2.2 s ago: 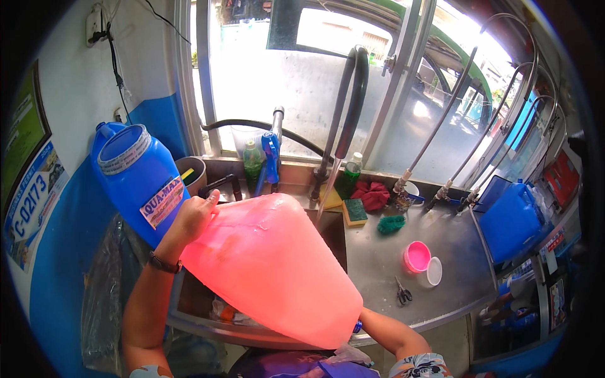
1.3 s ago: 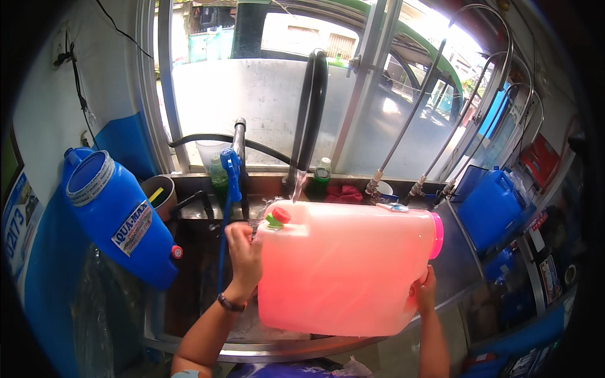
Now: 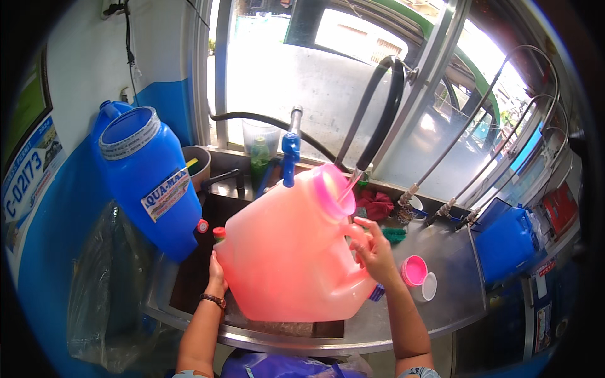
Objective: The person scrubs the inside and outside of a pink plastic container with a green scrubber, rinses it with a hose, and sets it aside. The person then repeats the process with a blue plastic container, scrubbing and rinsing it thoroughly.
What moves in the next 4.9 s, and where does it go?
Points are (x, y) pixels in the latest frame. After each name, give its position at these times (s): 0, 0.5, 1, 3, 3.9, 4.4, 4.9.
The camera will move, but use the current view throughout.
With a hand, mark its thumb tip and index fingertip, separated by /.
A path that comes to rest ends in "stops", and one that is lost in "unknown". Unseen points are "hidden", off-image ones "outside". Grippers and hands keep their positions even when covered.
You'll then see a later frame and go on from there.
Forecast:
pink plastic water container: (293, 250) (269, 268) (272, 271) (473, 276) (506, 273) (523, 271) (452, 260)
white inner lid: (425, 287) (425, 287) (425, 287) (430, 286) (415, 265) hidden hidden
left hand: (211, 249)/(229, 246) (225, 184)/(227, 196) (213, 196)/(220, 197) (416, 297)/(421, 293) (399, 276)/(401, 274) (421, 251)/(421, 249) (416, 277)/(415, 271)
right hand: (354, 244)/(357, 224) (333, 290)/(329, 282) (344, 291)/(338, 275) (516, 235)/(517, 228) (500, 293)/(517, 276) (499, 310)/(504, 304) (528, 245)/(533, 236)

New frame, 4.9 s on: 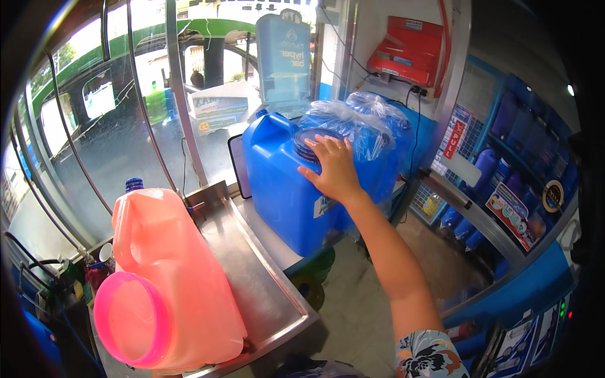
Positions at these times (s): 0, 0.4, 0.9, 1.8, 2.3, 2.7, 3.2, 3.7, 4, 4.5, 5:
pink plastic water container: (175, 283) (170, 284) (173, 282) (172, 280) (197, 269) (206, 275) (173, 290) stops
blue water container with dark lid: (293, 184) (294, 186) (347, 226) (347, 217) (301, 189) (314, 148) stops
left hand: (167, 315)/(165, 309) (167, 340)/(162, 334) (171, 340)/(165, 334) (177, 328)/(169, 320) (199, 318)/(188, 310) (217, 314)/(210, 303) outside outside unknown
right hand: (300, 166)/(307, 139) (292, 157)/(305, 133) (408, 238)/(413, 225) (378, 181)/(377, 153) (282, 133)/(277, 117) (217, 370)/(185, 349) outside unknown

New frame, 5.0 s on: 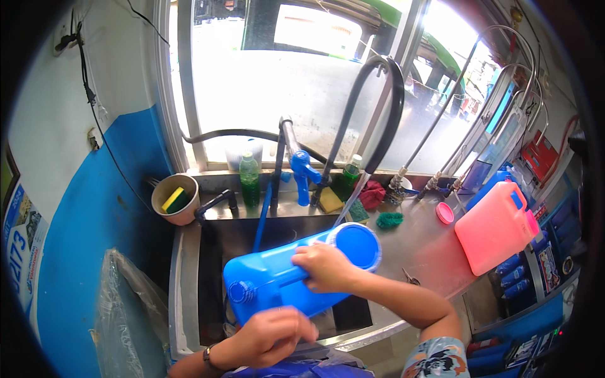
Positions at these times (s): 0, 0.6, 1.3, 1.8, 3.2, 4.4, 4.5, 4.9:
blue water container with Aqua-Max label: (295, 274) (267, 289) (266, 291) (268, 294) (268, 282) (268, 264) (263, 268) (255, 274)
green dish soap bottle: (250, 180) (250, 180) (249, 174) (241, 191) (300, 177) stops
green and yellow scrub sponge: (357, 211) (357, 211) (357, 211) (357, 211) (358, 212) (281, 264) (290, 287) (303, 254)
small blue screw cap: (240, 291) (215, 312) (241, 334) hidden (258, 325) (240, 307) (238, 305) (232, 305)
white plastic seal band: (353, 249) (294, 264) (258, 254) (262, 260) (259, 245) (269, 226) (254, 228) (244, 230)
left hand: (292, 338)/(308, 332) (277, 281)/(254, 256) (255, 279)/(242, 273) (256, 283)/(244, 276) (253, 263)/(251, 260) (264, 245)/(255, 240) (252, 245)/(244, 245) (240, 248)/(233, 247)
right hand: (306, 279)/(298, 267) (299, 227)/(296, 216) (250, 196)/(258, 175) (242, 197)/(242, 178) (325, 216)/(329, 206) (279, 292)/(269, 276) (286, 311)/(280, 290) (297, 260)/(296, 253)

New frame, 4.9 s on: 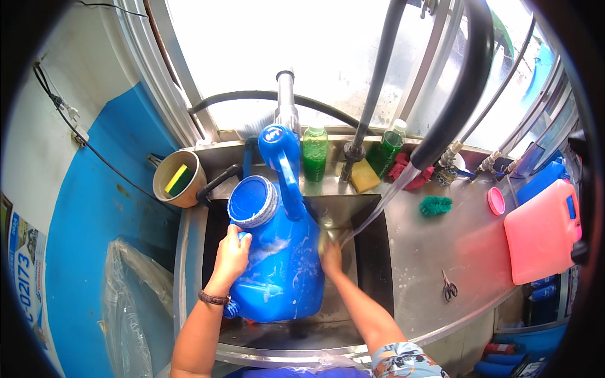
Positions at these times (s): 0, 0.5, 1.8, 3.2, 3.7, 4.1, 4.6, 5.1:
blue water container with Aqua-Max label: (276, 255) (277, 254) (278, 260) (268, 290) (272, 291) (267, 283) (261, 279) (276, 285)
green and yellow scrub sponge: (326, 242) (322, 285) (273, 310) (325, 251) (327, 236) (296, 218) (322, 246) hidden
small blue screw cap: (230, 308) (231, 308) hidden (288, 237) (315, 265) (294, 237) (259, 220) (323, 249)
white plastic seal band: (255, 213) (254, 214) (242, 287) (222, 327) (217, 317) (218, 315) (211, 314) (223, 311)
left hand: (248, 236)/(241, 234) (248, 235)/(241, 234) (268, 212)/(258, 218) (275, 270)/(263, 261) (290, 291)/(278, 278) (278, 272)/(266, 261) (253, 254)/(242, 252) (299, 280)/(285, 271)
right hand: (322, 246)/(322, 236) (318, 278)/(322, 270) (283, 314)/(278, 298) (308, 243)/(300, 234) (314, 238)/(308, 246) (314, 228)/(298, 222) (323, 247)/(319, 238) (303, 234)/(298, 242)

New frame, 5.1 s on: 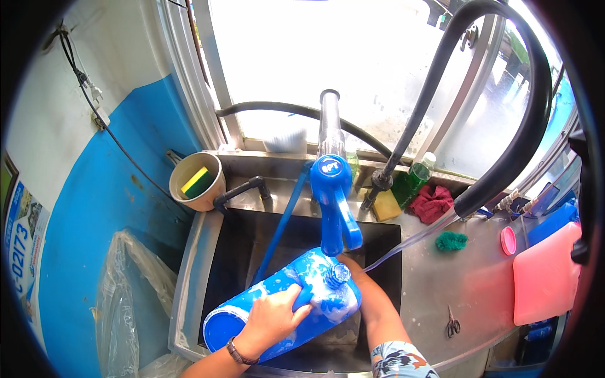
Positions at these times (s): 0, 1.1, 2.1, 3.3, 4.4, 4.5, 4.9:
blue water container with Aqua-Max label: (285, 305) (318, 295) (305, 300) (313, 301) (312, 298) (311, 296) (336, 307)
small blue screw cap: (338, 275) (370, 240) (394, 232) (380, 260) (379, 260) (379, 260) (326, 268)
white plastic seal band: (226, 324) (265, 303) (250, 305) (259, 309) (261, 291) (260, 286) (304, 276)
left hand: (309, 304)/(296, 293) (354, 278)/(340, 268) (341, 282)/(328, 270) (352, 292)/(339, 279) (350, 280)/(339, 263) (349, 278)/(338, 261) (357, 304)/(355, 286)
right hand: (316, 255)/(310, 262) (371, 234)/(384, 240) (385, 236)/(383, 223) (369, 253)/(382, 255) (373, 259)/(382, 254) (374, 260)/(384, 258) (335, 247)/(341, 228)

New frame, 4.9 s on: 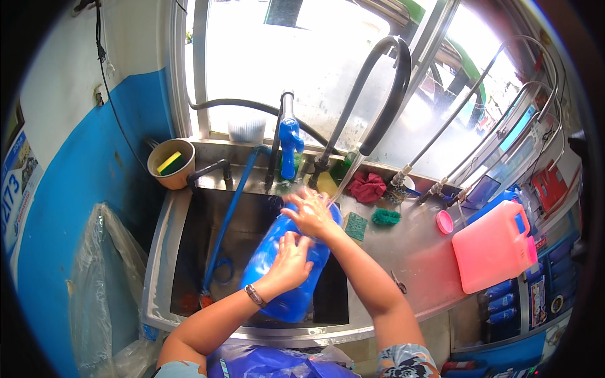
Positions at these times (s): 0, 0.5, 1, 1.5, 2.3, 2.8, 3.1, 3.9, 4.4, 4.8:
blue water container with Aqua-Max label: (291, 260) (279, 250) (276, 253) (294, 261) (288, 252) (285, 256) (283, 255) (276, 257) (268, 256) (257, 240)
black-handled scissors: (398, 283) hidden hidden hidden (357, 240) hidden hidden (358, 255) stops
small blue screw cap: (280, 229) (221, 234) (214, 236) (240, 232) (231, 245) (234, 265) (230, 268) (219, 269) (211, 274) (205, 265)
white plastic seal band: (263, 236) (310, 219) (318, 246) (336, 269) (328, 243) (321, 245) (324, 246) (317, 245) (311, 245) (307, 304)
left hand: (308, 256)/(305, 241) (283, 235)/(276, 225) (277, 244)/(270, 233) (300, 258)/(294, 247) (297, 247)/(288, 235) (301, 255)/(291, 246) (296, 255)/(285, 247) (284, 256)/(274, 246) (272, 254)/(262, 244) (256, 226)/(243, 223)
right hand: (286, 213)/(290, 201) (305, 238)/(299, 207) (324, 211)/(326, 209) (353, 235)/(353, 237) (361, 248)/(361, 235) (324, 213)/(327, 211) (373, 239)/(375, 240) (322, 207)/(324, 205) (333, 227)/(342, 232) (325, 280)/(329, 277)

